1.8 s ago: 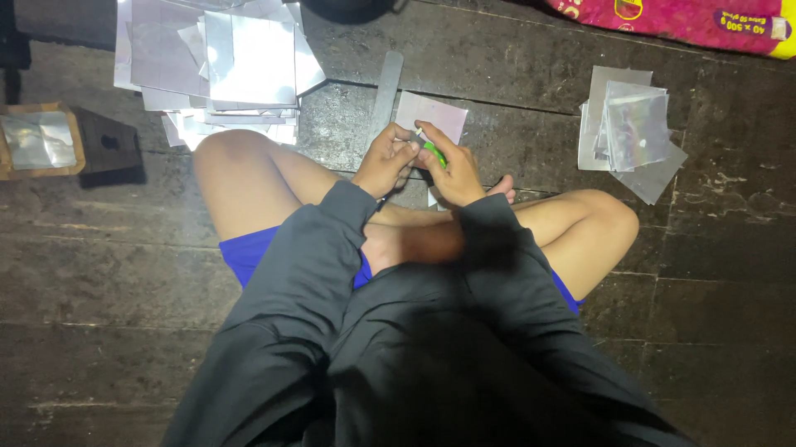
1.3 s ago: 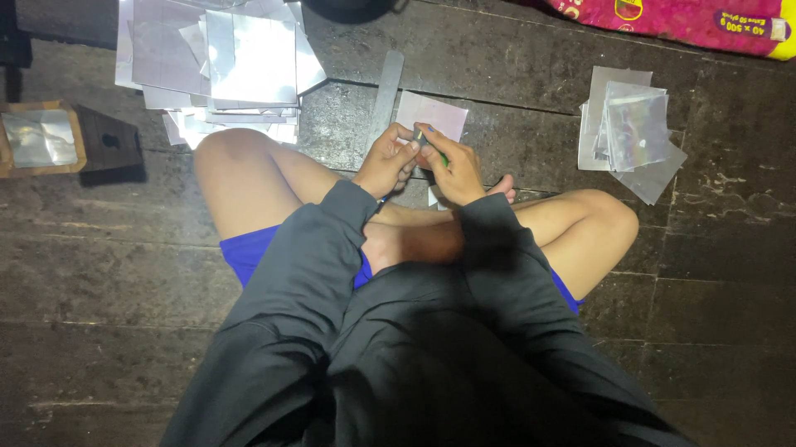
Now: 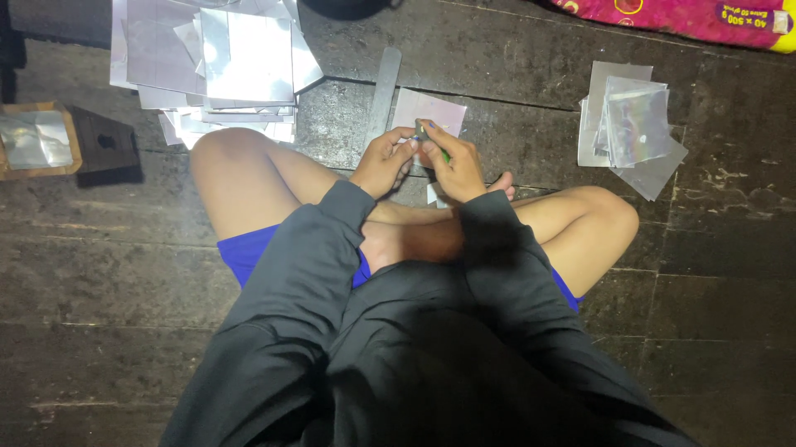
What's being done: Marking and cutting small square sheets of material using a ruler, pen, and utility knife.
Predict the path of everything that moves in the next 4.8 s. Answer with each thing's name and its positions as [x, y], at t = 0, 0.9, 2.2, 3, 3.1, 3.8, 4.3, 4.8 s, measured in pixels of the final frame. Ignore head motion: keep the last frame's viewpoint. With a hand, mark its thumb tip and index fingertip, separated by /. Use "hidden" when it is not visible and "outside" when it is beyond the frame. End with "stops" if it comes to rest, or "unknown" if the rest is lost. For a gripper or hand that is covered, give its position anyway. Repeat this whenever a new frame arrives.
green utility knife: [439, 151] [439, 153] [436, 152] [469, 103] [466, 82] [483, 7] stops
blue pen: [400, 160] [398, 167] [400, 163] [395, 160] [394, 158] [406, 142] [443, 136] [458, 130]
metal ruler: [382, 99] [382, 99] [382, 99] [382, 99] [382, 99] [382, 99] [378, 98] [407, 125]
left hand: [411, 142]/[420, 138] [410, 144]/[412, 137] [411, 146]/[413, 138] [410, 141]/[413, 131] [408, 138]/[413, 128] [399, 118]/[400, 119] [377, 138]/[356, 108] [384, 137]/[400, 113]
right hand: [428, 145]/[420, 123] [423, 150]/[415, 126] [423, 154]/[418, 124] [453, 96]/[458, 72] [453, 78]/[458, 55] [394, 165]/[385, 146] [431, 167]/[435, 109] [441, 153]/[454, 90]

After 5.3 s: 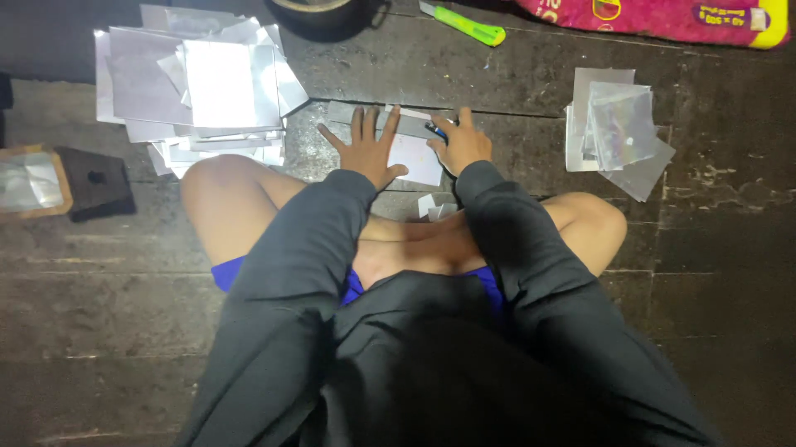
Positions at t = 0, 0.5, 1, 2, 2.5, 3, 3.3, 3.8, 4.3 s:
blue pen: [439, 133] [426, 144] [429, 128] [480, 114] [454, 127] [404, 126] [401, 126] [465, 126] [410, 122]
left hand: [405, 168]/[396, 108] [415, 170]/[376, 138] [382, 155]/[363, 136] [389, 154]/[379, 109] [393, 150]/[376, 105] [388, 150]/[375, 101] [389, 149]/[375, 101] [392, 149]/[377, 99] [391, 153]/[353, 125]
right hand: [434, 144]/[435, 122] [428, 154]/[435, 133] [425, 138]/[427, 117] [476, 105]/[472, 106] [443, 128]/[445, 122] [395, 131]/[397, 124] [394, 130]/[396, 126] [462, 129]/[462, 124] [413, 135]/[416, 117]

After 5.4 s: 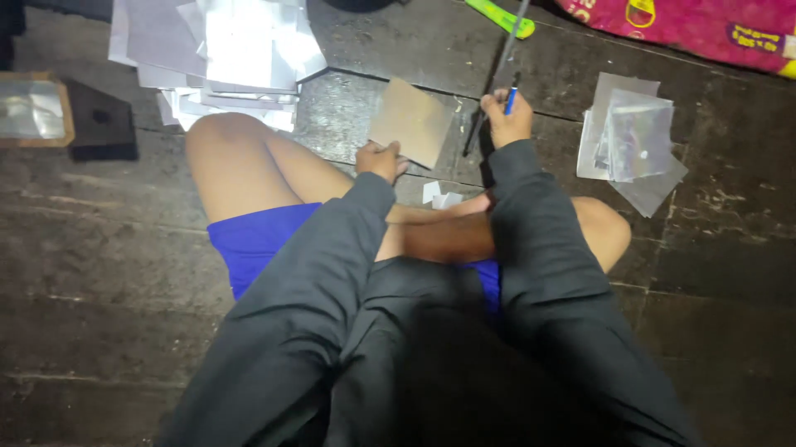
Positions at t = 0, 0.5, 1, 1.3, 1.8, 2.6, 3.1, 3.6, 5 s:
blue pen: [510, 102] [490, 114] [435, 121] [428, 108] [526, 106] [416, 114] [464, 123] [440, 97] [471, 135]
metal ruler: [504, 60] [462, 80] [404, 113] [397, 102] [409, 100] [403, 100] [401, 97] [399, 98] [468, 100]
left hand: [395, 145]/[390, 149] [410, 153]/[410, 164] [405, 163]/[408, 174] [408, 167]/[401, 167] [397, 136]/[397, 93] [399, 137]/[394, 91] [399, 137]/[394, 90] [397, 134]/[393, 95] [394, 124]/[367, 109]
right hand: [486, 97]/[496, 96] [463, 120]/[475, 113] [425, 137]/[433, 118] [419, 117]/[421, 101] [551, 85]/[521, 92] [404, 117]/[408, 113] [455, 124]/[457, 120] [441, 103]/[434, 87] [460, 115]/[460, 119]

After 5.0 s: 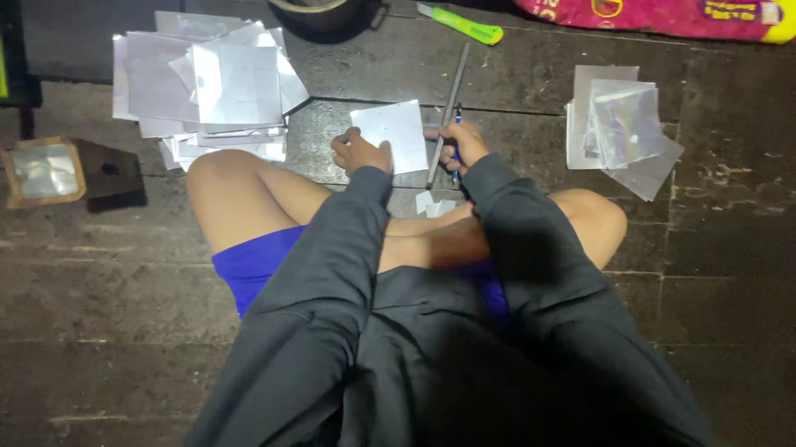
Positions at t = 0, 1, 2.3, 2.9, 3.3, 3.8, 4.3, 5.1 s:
blue pen: [456, 144] [481, 133] [457, 122] [457, 123] [448, 133] [443, 136] [477, 119] [429, 132]
metal ruler: [449, 112] [479, 99] [396, 118] stops
square silvery sheet: [389, 139] [400, 145] [410, 142] stops
left hand: [385, 142]/[358, 132] [374, 137]/[365, 132] [388, 136]/[380, 101] [396, 162]/[376, 105] [393, 148]/[383, 104] [396, 172]/[390, 113] [396, 156]/[390, 109] [394, 157]/[384, 105]
right hand: [443, 127]/[444, 130] [472, 118]/[470, 114] [444, 129]/[455, 119] [444, 132]/[455, 122] [423, 166]/[446, 116] [427, 157]/[442, 134] [475, 109]/[470, 112] [423, 137]/[423, 131]

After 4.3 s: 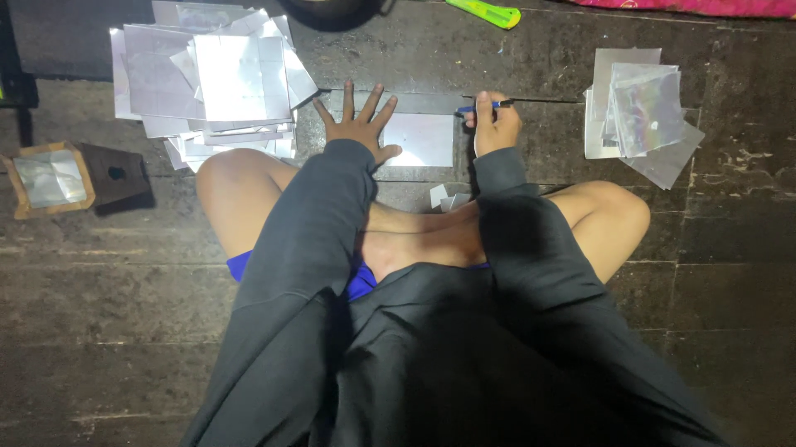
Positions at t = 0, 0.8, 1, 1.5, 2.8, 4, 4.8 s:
blue pen: [485, 107] [435, 123] [410, 127] [408, 121] [521, 105] [682, 135] [706, 144]
metal ruler: [394, 102] [394, 104] [392, 103] [395, 103] [499, 90] [493, 106] [493, 106]
square silvery sheet: [418, 132] [418, 132] [418, 132] [418, 132] [420, 127] [640, 112] [639, 141]
square silvery sheet: [241, 78] [241, 78] [241, 78] [241, 78] [241, 78] [270, 89] [261, 93]
left hand: [401, 148]/[394, 98] [398, 149]/[388, 94] [397, 148]/[384, 92] [400, 150]/[385, 92] [435, 157]/[389, 104] [269, 99]/[244, 77] [275, 106]/[259, 86]
right hand: [483, 96]/[478, 100] [428, 128]/[428, 122] [402, 131]/[402, 124] [406, 125]/[403, 118] [501, 129]/[526, 107] [641, 138]/[684, 130] [682, 146]/[688, 147]

